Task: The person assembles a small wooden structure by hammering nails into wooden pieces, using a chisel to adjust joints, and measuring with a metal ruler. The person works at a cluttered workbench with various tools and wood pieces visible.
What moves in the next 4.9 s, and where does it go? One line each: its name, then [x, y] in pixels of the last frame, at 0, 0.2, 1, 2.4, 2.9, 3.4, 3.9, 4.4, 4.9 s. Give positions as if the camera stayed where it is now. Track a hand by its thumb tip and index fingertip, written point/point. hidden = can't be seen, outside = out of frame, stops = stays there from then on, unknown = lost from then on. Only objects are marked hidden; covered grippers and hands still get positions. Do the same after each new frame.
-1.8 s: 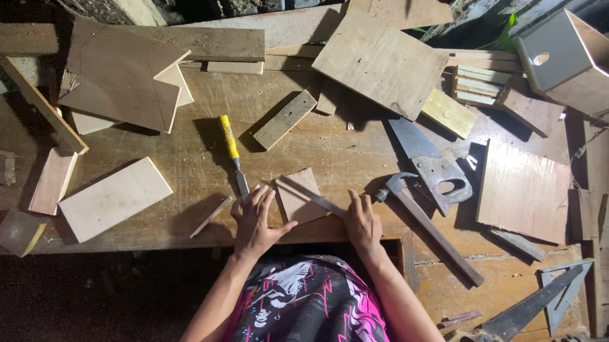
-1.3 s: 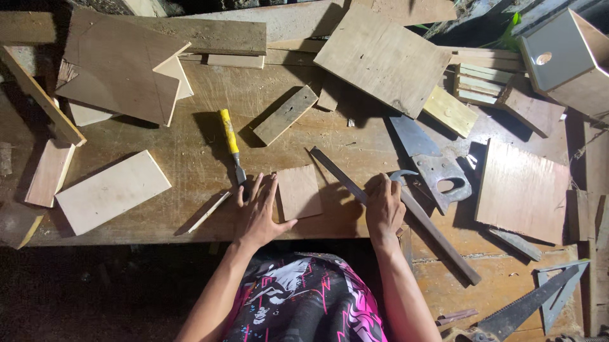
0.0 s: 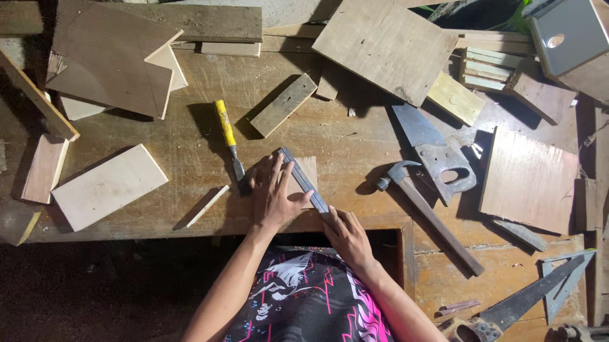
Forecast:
metal ruler: [309, 190] [307, 190] [312, 200] [316, 200] [315, 200] [309, 206] [314, 189] [348, 153] [352, 164]
left hand: [311, 195]/[291, 159] [312, 197]/[290, 161] [312, 199]/[288, 160] [313, 201]/[289, 161] [311, 201]/[286, 162] [298, 205]/[275, 172] [293, 219]/[263, 173] [294, 219]/[268, 178] [293, 216]/[272, 186]
right hand: [324, 228]/[327, 210] [324, 230]/[323, 216] [322, 183]/[320, 172] [321, 191]/[312, 185] [330, 218]/[322, 209] [337, 200]/[338, 197] [338, 197]/[342, 197] [353, 183]/[354, 181] [316, 213]/[324, 218]

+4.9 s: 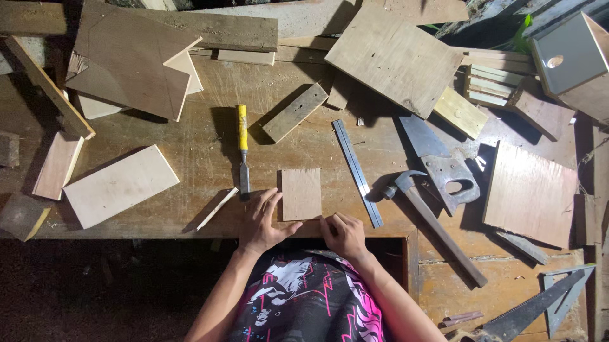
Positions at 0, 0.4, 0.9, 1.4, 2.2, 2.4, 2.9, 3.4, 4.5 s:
small square plywood piece: [301, 194] [301, 194] [301, 194] [292, 194] [293, 181] [294, 179] [293, 177] [295, 173] [296, 171]
yellow-handled chisel: [243, 151] [243, 151] [243, 151] [237, 160] [239, 150] [250, 153] [243, 156] [245, 160] [260, 163]
left hand: [299, 222]/[279, 192] [289, 216]/[279, 195] [284, 212]/[274, 193] [242, 145]/[215, 133] [248, 133]/[240, 128] [264, 140]/[251, 135] [257, 143]/[244, 143] [245, 150]/[237, 131] [247, 159]/[267, 150]
right hand: [322, 220]/[329, 225] [325, 216]/[330, 215] [331, 213]/[339, 201] [304, 219]/[320, 211] [297, 211]/[304, 207] [299, 197]/[298, 190] [290, 206]/[288, 193] [309, 203]/[318, 185] [310, 203]/[316, 186]

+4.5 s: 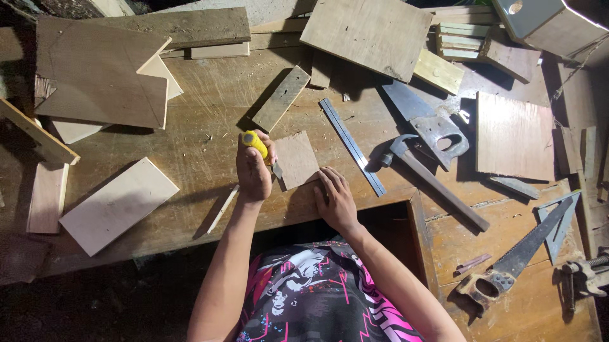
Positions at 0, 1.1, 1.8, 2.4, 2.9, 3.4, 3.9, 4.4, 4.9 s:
yellow-handled chisel: [264, 154] [266, 160] [274, 164] [273, 161] [278, 164] [280, 167] [279, 159] [281, 160] [284, 160]
claw hammer: [432, 179] [432, 179] [425, 168] [377, 164] [361, 178] [362, 183] [382, 168] [405, 160] [384, 168]
left hand: [250, 152]/[267, 141] [262, 163]/[274, 153] [281, 164]/[281, 158] [287, 155]/[281, 155] [290, 159]/[286, 150] [291, 159]/[287, 153] [290, 158]/[285, 152] [293, 159]/[285, 155] [296, 159]/[288, 156]
right hand: [316, 189]/[319, 171] [348, 178]/[352, 163] [397, 163]/[413, 149] [340, 158]/[345, 139] [321, 174]/[327, 158] [325, 177]/[329, 159] [344, 170]/[351, 140] [372, 163]/[382, 138] [349, 163]/[357, 141]

